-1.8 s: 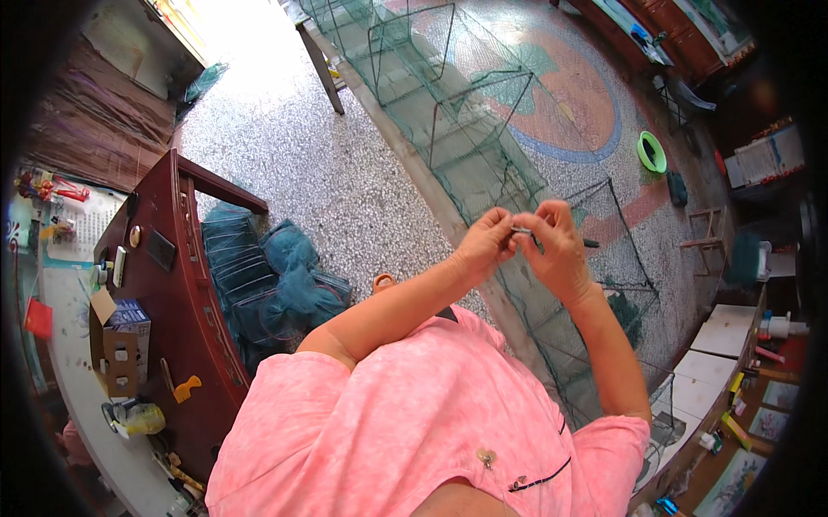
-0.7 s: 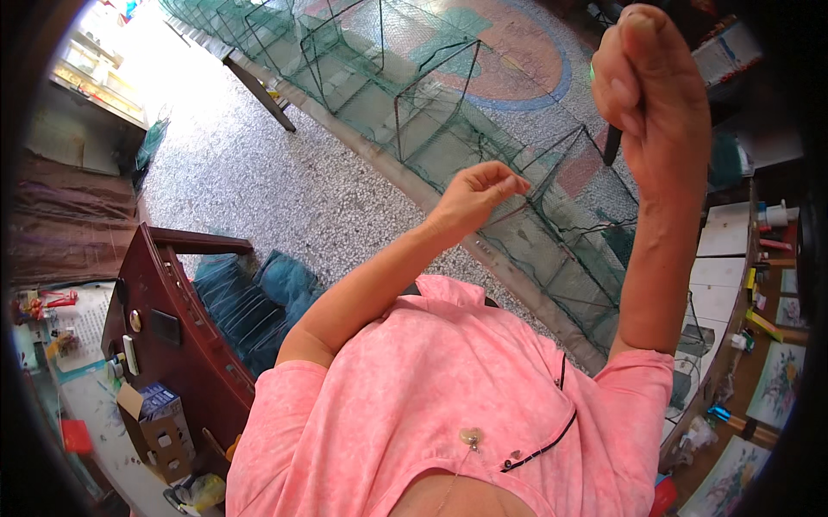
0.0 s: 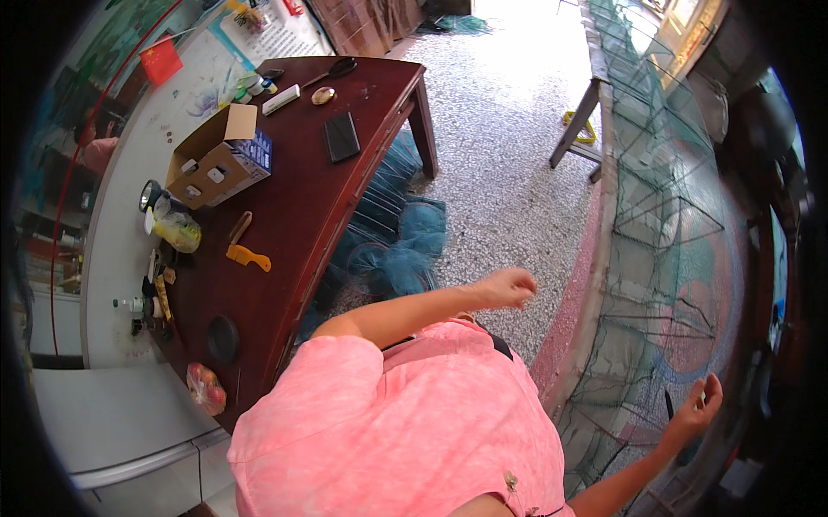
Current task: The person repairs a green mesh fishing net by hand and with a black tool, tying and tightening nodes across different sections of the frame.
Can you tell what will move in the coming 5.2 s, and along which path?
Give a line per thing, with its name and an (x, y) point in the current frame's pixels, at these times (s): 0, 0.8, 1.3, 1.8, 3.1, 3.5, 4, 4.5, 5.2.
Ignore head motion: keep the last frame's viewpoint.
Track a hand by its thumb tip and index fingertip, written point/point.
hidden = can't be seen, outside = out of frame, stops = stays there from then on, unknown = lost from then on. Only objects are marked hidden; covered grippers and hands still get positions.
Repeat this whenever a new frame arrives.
left hand: (530, 295)/(534, 292) (341, 149)/(326, 154) (346, 145)/(319, 152) (349, 146)/(317, 147) (351, 147)/(319, 152) (350, 145)/(320, 150) (345, 150)/(310, 152) (422, 149)/(415, 142) (672, 365)/(679, 365)
right hand: (698, 382)/(707, 374) (561, 240)/(562, 229) (554, 204)/(552, 197) (535, 198)/(534, 192) (524, 195)/(523, 193) (520, 197)/(520, 194) (505, 225)/(504, 222) (529, 266)/(533, 257) (639, 487)/(658, 478)

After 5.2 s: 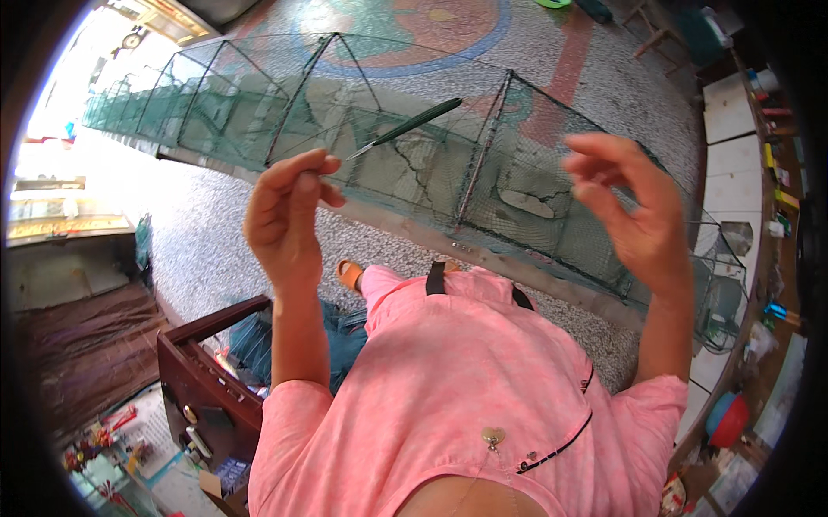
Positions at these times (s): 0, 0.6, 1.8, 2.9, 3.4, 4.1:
black netting needle tool: (411, 124) (391, 95) (519, 188) hidden (713, 28) (430, 142)
left hand: (302, 180)/(310, 155) (317, 208)/(316, 181) (394, 209)/(406, 217) (454, 218)/(449, 213) (368, 204)/(382, 208) (354, 176)/(365, 186)
right hand: (576, 190)/(570, 142) (395, 116)/(393, 99) (525, 183)/(517, 178) (343, 331)/(350, 322) unknown

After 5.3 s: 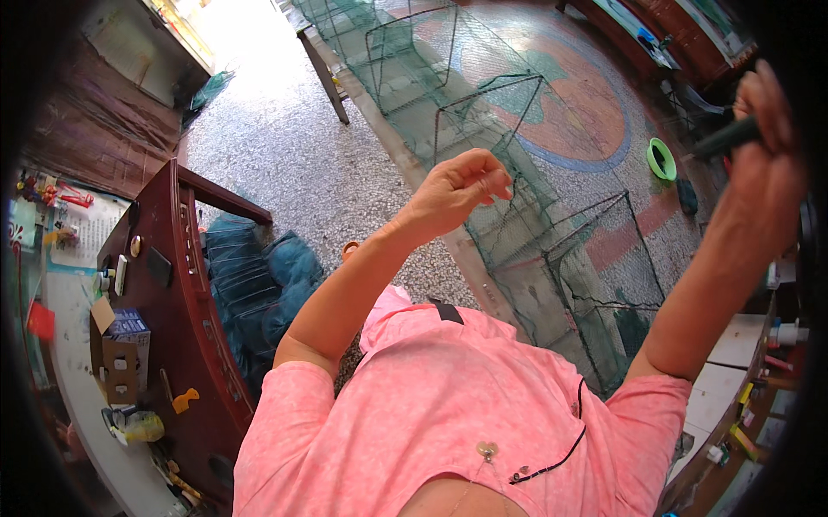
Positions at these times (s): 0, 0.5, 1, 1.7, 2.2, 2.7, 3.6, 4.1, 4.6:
black netting needle tool: hidden (566, 146) (513, 169) (576, 84) (497, 237) (507, 210) (508, 177) (548, 201) (511, 225)
left hand: (501, 173)/(506, 179) (458, 143)/(461, 156) (471, 148)/(473, 161) (484, 173)/(489, 173) (516, 150)/(508, 158) (508, 178)/(504, 181) (539, 145)/(533, 159) (491, 211)/(503, 214) (516, 179)/(515, 179)

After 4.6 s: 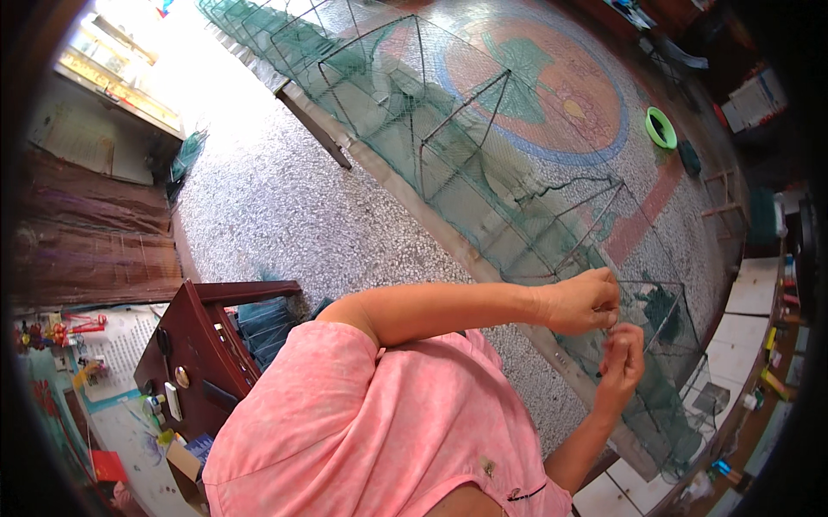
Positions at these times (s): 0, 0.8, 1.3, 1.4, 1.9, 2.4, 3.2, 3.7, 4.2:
black netting needle tool: (605, 362) (658, 381) (691, 397) (689, 403) (664, 393) (654, 340) (656, 315) (652, 312) (649, 312)
long green mesh fishing net with frames: (472, 168) (472, 168) (473, 146) (473, 144) (430, 154) (518, 192) stops
left hand: (611, 324)/(607, 316) (449, 251)/(451, 256) (381, 128)/(379, 124) (390, 120)/(387, 118) (332, 164)/(328, 161) (368, 198)/(373, 187) (591, 294)/(599, 293) (593, 300)/(600, 299) (589, 304)/(596, 303)
right hand: (625, 338)/(614, 332) (701, 330)/(685, 355) (748, 321)/(732, 352) (747, 327)/(731, 357) (693, 335)/(683, 355) (642, 327)/(648, 333) (644, 299)/(648, 307) stops

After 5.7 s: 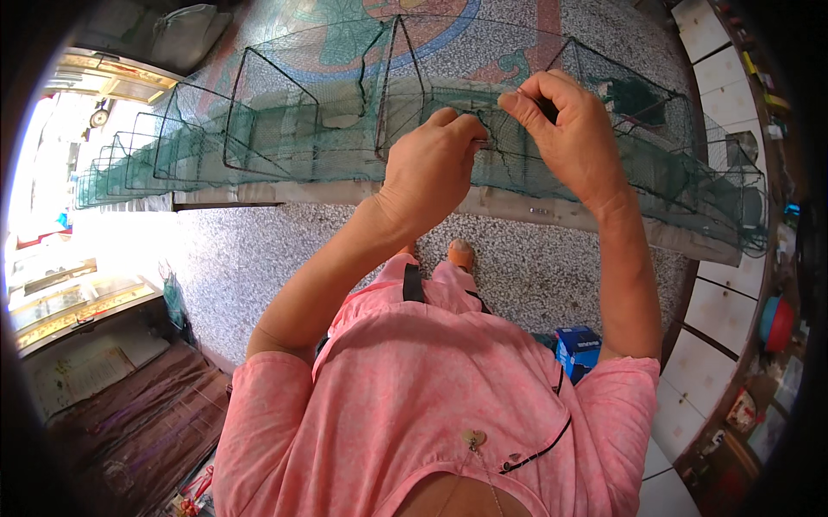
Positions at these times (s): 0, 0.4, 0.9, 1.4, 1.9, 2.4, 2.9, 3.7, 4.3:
black netting needle tool: (546, 109) (543, 118) (580, 124) (616, 131) (628, 78) (586, 113) (532, 183) (516, 202) (505, 177)
left hand: (470, 143)/(478, 138) (469, 144)/(475, 138) (471, 157)/(478, 152) (470, 156)/(478, 154) (477, 158)/(478, 153) (472, 150)/(477, 147) (481, 163)/(483, 155) (477, 148)/(468, 147) (477, 146)/(467, 147)
right hand: (504, 101)/(527, 106) (502, 115)/(526, 118) (524, 117)/(519, 96) (668, 77)/(622, 48) (702, 27)/outside (588, 10)/outside (284, 35)/(293, 115) (496, 189)/(502, 186) (483, 164)/(498, 159)

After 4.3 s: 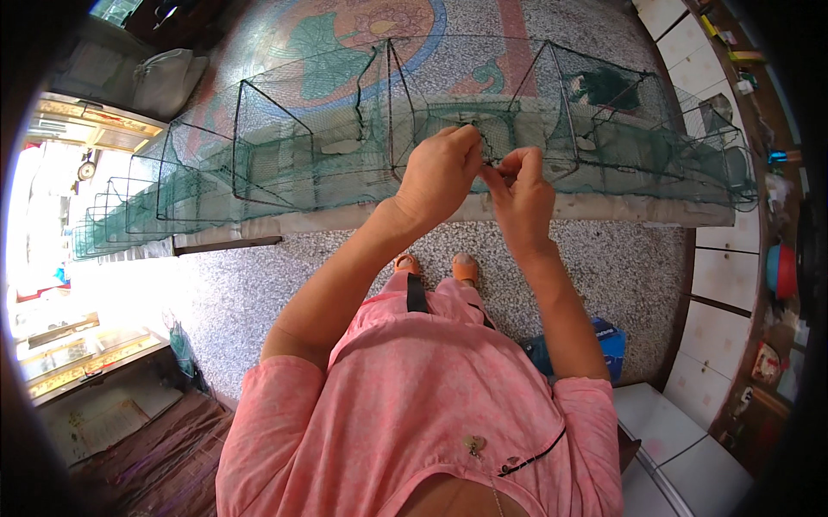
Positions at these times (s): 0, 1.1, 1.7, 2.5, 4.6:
black netting needle tool: (507, 176) (542, 181) (548, 176) (562, 165) (472, 163)
left hand: (478, 150)/(469, 152) (480, 160)/(484, 152) (478, 162)/(485, 152) (478, 184)/(488, 168) (432, 204)/(438, 203)
right hand: (485, 167)/(498, 160) (579, 147)/(570, 149) (385, 368)/(396, 348) (365, 305)/(380, 283) (475, 195)/(473, 186)

